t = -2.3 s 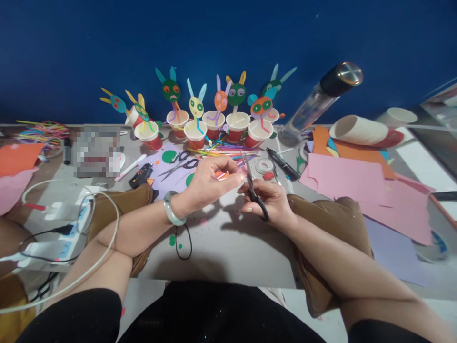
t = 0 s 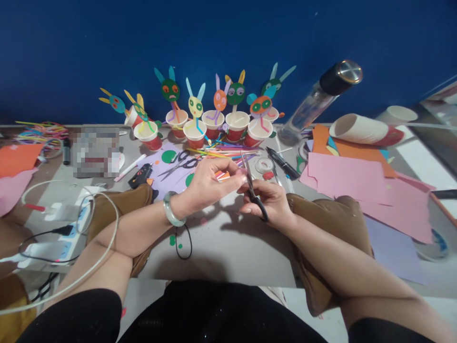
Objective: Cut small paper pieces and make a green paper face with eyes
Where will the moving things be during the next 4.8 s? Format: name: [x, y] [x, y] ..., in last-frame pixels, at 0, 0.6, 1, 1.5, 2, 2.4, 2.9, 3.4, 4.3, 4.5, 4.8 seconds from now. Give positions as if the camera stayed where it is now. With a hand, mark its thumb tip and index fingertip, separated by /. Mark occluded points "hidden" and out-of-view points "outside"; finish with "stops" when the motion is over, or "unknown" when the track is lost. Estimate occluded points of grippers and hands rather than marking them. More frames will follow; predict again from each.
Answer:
black-handled scissors: [253, 191] [253, 190] [253, 190] [253, 190] [253, 190] [253, 190] [253, 190] [253, 189] [254, 185] [236, 190] [237, 181]
small pink paper piece: [243, 176] [244, 175] [244, 176] [244, 176] [243, 174] [242, 173] [240, 172] [239, 170] [233, 187] [221, 200] [209, 221]
left hand: [245, 175]/[238, 181] [245, 173]/[235, 181] [245, 176]/[237, 183] [244, 174]/[236, 183] [243, 173]/[234, 181] [242, 173]/[233, 181] [242, 172]/[234, 177] [239, 170]/[231, 176] [234, 189]/[228, 188] [217, 204]/[214, 202] [208, 216]/[207, 211]
right hand: [239, 211]/[239, 195] [239, 212]/[240, 196] [239, 212]/[240, 194] [240, 212]/[240, 196] [238, 212]/[240, 196] [239, 212]/[240, 196] [239, 212]/[240, 196] [238, 210]/[240, 196] [229, 197]/[237, 180] [219, 207]/[227, 190] [218, 191]/[229, 184]

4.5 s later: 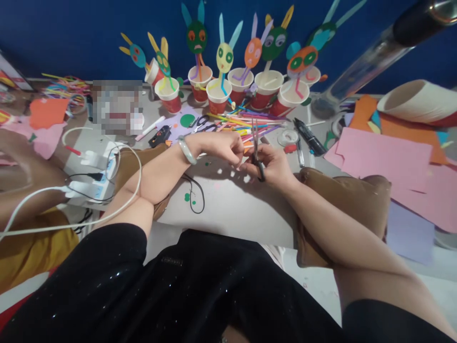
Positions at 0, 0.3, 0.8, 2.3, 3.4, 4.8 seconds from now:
black-handled scissors: [257, 154] [260, 146] [265, 144] [263, 150] [270, 146] [289, 140]
small pink paper piece: [241, 163] [224, 184] [221, 183] [219, 182] hidden hidden
left hand: [235, 167]/[233, 164] [223, 180]/[223, 175] [218, 175]/[222, 176] [221, 178]/[222, 179] [222, 178]/[225, 181] [223, 178]/[228, 182]
right hand: [238, 168]/[248, 155] [239, 154]/[250, 150] [243, 148]/[254, 145] [244, 156]/[252, 149] [248, 154]/[256, 148] [271, 145]/[268, 140]

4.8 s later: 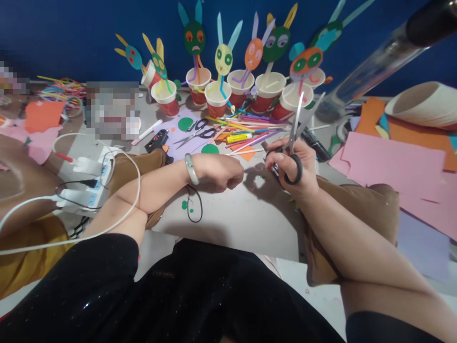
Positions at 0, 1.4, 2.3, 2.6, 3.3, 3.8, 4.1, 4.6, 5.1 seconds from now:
black-handled scissors: [291, 148] [287, 146] [292, 146] [275, 155] [307, 136] [301, 144] [300, 147] [306, 147] [275, 158]
small pink paper piece: hidden [262, 153] [269, 152] [268, 148] [272, 152] [270, 153] [271, 152] [273, 150] [268, 134]
left hand: [221, 185]/[227, 189] [248, 171]/[252, 168] [262, 138]/[264, 137] [270, 147]/[267, 140] [266, 156]/[264, 152] [273, 154]/[264, 154] [271, 150]/[266, 154] [283, 153]/[270, 155] [278, 130]/[262, 141]
right hand: [271, 153]/[269, 147] [262, 155]/[268, 147] [258, 159]/[271, 144] [249, 173]/[259, 156] [271, 149]/[282, 138] [265, 155]/[280, 142] [263, 158]/[280, 143] [268, 153]/[285, 141] [257, 175]/[257, 159]

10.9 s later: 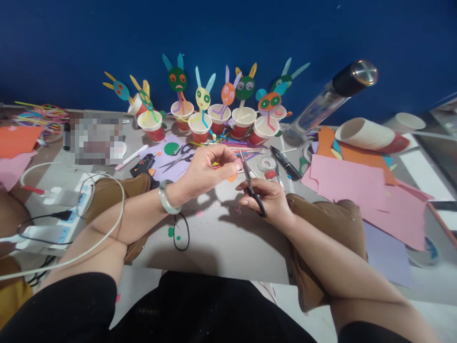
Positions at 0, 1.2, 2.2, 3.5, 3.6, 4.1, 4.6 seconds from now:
black-handled scissors: [251, 187] [271, 173] [270, 173] [254, 172] stops
small pink paper piece: [239, 165] [241, 173] [245, 178] hidden hidden hidden hidden
left hand: [244, 164]/[235, 168] [243, 169]/[239, 177] [249, 176]/[240, 181] [196, 212]/[198, 213] [197, 213]/[198, 213] [195, 214]/[199, 216] [191, 214]/[191, 219]
right hand: [234, 205]/[237, 192] [246, 181]/[251, 170] [246, 179]/[253, 169] [235, 175]/[245, 170] stops

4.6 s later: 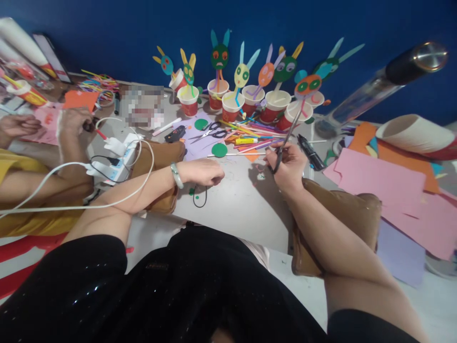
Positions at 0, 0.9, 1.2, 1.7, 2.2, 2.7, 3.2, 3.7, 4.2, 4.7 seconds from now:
black-handled scissors: [281, 150] [291, 191] [288, 201] [275, 209] [273, 209] [268, 197] [273, 157] [273, 159] [265, 159] [265, 159]
large green paper circle: [219, 150] [219, 150] [219, 150] [219, 150] [219, 150] [224, 148] [238, 164] [253, 181] [250, 179] [246, 177]
left hand: [212, 180]/[212, 185] [208, 176]/[209, 174] [209, 162]/[213, 160] [211, 178]/[205, 167] [209, 163]/[211, 154] [219, 149]/[217, 149] [241, 172]/[241, 175] [247, 181]/[245, 185] [255, 177]/[248, 173] [213, 128]/[213, 129]
right hand: [262, 149]/[272, 146] [292, 192]/[290, 188] [296, 205]/[286, 199] [284, 211]/[275, 205] [282, 211]/[271, 204] [281, 202]/[269, 195] [267, 161]/[268, 155] [261, 162]/[264, 156] [257, 161]/[259, 158] [257, 160]/[260, 157]

